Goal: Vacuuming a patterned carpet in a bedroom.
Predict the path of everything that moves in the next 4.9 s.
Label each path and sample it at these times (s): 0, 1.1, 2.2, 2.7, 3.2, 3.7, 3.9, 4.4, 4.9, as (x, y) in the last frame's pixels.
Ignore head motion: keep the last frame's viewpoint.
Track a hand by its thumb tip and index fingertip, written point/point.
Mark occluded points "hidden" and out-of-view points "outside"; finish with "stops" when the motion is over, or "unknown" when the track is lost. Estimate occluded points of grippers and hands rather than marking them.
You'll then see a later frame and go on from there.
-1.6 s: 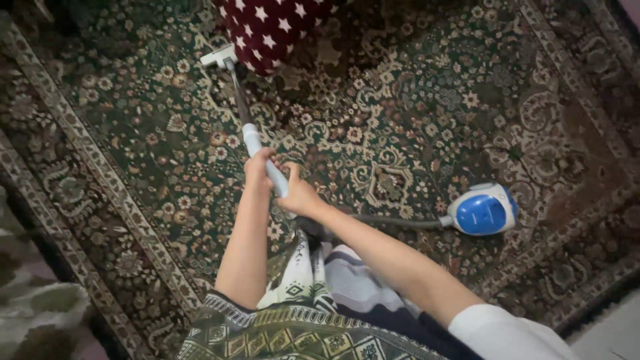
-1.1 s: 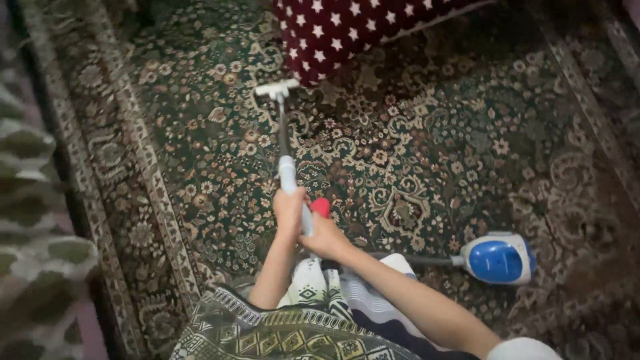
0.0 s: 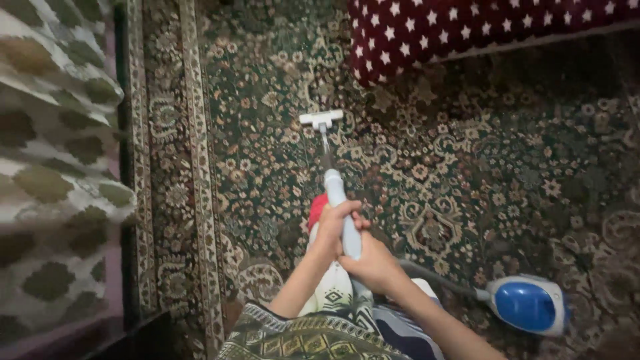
vacuum wand with white floor nozzle: (331, 175) (312, 225) (309, 114) (385, 244) (401, 216) (453, 130) (462, 155) (518, 306) (504, 247)
left hand: (358, 202)/(353, 206) (339, 260)/(338, 265) (331, 158)/(330, 160) (388, 300)/(384, 299) (394, 266)/(392, 264) (453, 163)/(449, 161) (460, 193)/(457, 193) outside (479, 284)/(477, 284)
right hand: (340, 257)/(349, 235) (333, 312)/(340, 285) (319, 189)/(330, 177) (353, 331)/(375, 328) (363, 293)/(381, 287) (433, 189)/(444, 191) (436, 217)/(450, 214) outside (442, 298)/(448, 299)

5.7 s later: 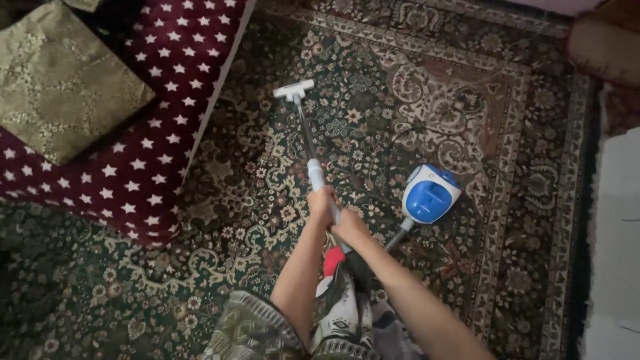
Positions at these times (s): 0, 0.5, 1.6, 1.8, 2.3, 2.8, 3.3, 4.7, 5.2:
vacuum wand with white floor nozzle: (312, 160) (327, 246) (274, 132) (270, 156) (294, 243) (320, 235) (341, 110) outside outside
left hand: (333, 190)/(332, 192) (354, 284)/(350, 283) (291, 161)/(291, 162) (286, 186)/(285, 188) (315, 284)/(310, 284) (334, 288)/(331, 288) (352, 141)/(351, 142) outside outside
right hand: (330, 229)/(339, 219) (350, 329)/(356, 315) (283, 197)/(290, 190) (270, 222)/(281, 221) (291, 327)/(304, 311) (306, 323)/(318, 318) (332, 171)/(348, 167) (375, 26)/(372, 32) outside

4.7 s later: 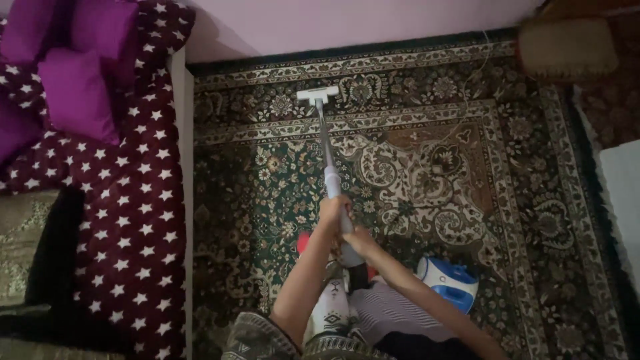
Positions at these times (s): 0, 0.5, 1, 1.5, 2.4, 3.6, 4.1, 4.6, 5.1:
vacuum wand with white floor nozzle: (330, 167) (311, 96) (300, 110) (301, 183) (277, 89) (270, 187) (239, 89) (227, 112) (210, 205)
left hand: (347, 200)/(347, 204) (326, 122)/(325, 126) (319, 134)/(318, 137) (324, 210)/(323, 212) (291, 114)/(291, 117) (294, 216)/(295, 220) (256, 113)/(257, 117) (243, 143)/(242, 147) (229, 226)/(232, 229)
right hand: (341, 236)/(339, 237) (316, 155)/(316, 162) (311, 172)/(309, 178) (317, 254)/(315, 254) (283, 148)/(289, 135) (292, 261)/(292, 257) (250, 150)/(253, 150) (238, 182)/(241, 180) (229, 274)/(235, 260)

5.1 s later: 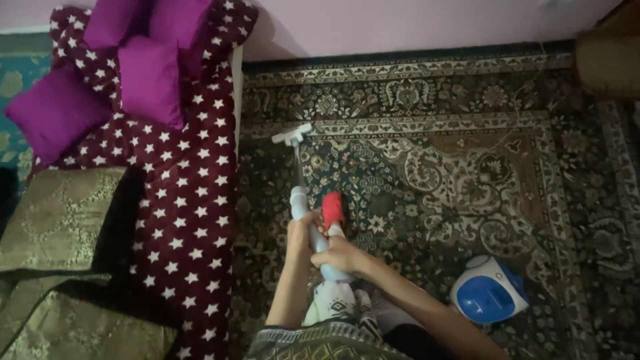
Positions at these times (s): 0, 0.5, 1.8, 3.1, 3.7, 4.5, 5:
vacuum wand with white floor nozzle: (299, 190) (277, 160) (225, 147) (274, 300) outside outside outside
left hand: (315, 212)/(317, 215) (293, 182)/(294, 188) (238, 174)/(236, 178) (311, 323)/(311, 325) outside outside outside
right hand: (315, 259)/(319, 245) (296, 226)/(297, 227) (233, 213)/(238, 213) outside/(329, 350) outside outside outside

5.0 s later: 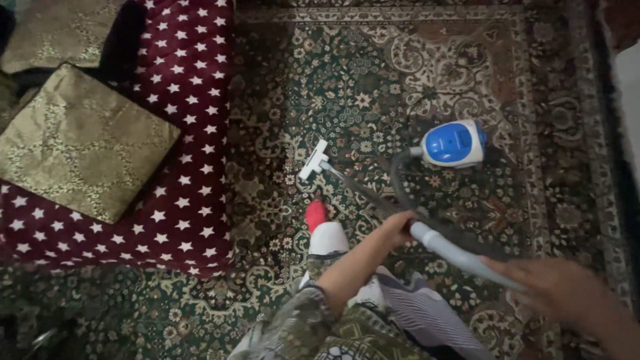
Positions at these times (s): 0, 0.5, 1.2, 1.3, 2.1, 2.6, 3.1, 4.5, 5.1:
vacuum wand with white floor nozzle: (408, 222) (432, 184) (327, 141) (333, 143) (475, 157) (364, 157) (406, 163) (334, 72) (393, 135)
left hand: (419, 214)/(422, 223) (435, 171)/(434, 177) (327, 149)/(334, 155) (328, 151)/(337, 155) (450, 152)/(457, 153) (341, 161)/(346, 158) (397, 158)/(401, 158) (342, 93)/(347, 99) (403, 157)/(407, 149)
right hand: (518, 302)/(487, 257) (577, 211)/(546, 200) (408, 145)/(384, 133) (409, 147)/(389, 132) (621, 145)/(577, 125) (453, 139)/(418, 125) (520, 155)/(486, 140) (379, 94)/(373, 78) (451, 197)/(457, 199)

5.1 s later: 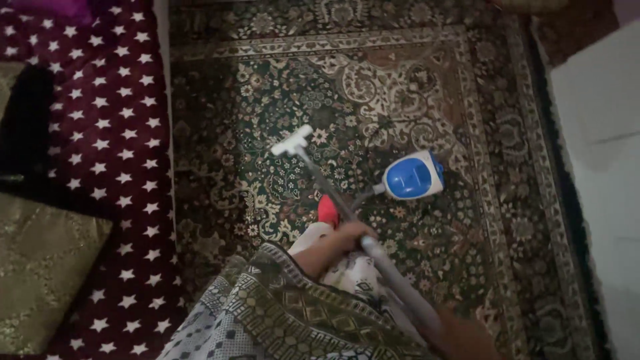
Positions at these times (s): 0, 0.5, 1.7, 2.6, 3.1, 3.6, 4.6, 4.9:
vacuum wand with white floor nozzle: (360, 230) (363, 227) (319, 175) (385, 86) (423, 11) (417, 21) outside outside
left hand: (373, 240)/(376, 230) (371, 228)/(368, 227) (230, 109)/(233, 114) (242, 103)/(237, 109) (231, 78)/(235, 79) (274, 42)/(274, 44) (282, 65)/(288, 68) (299, 50)/(300, 51)
right hand: (428, 334)/(433, 323) (373, 346)/(387, 313) (312, 256)/(331, 235) (370, 126)/(390, 134) (409, 47)/(430, 54) (396, 74)/(419, 63) outside (483, 21)/outside

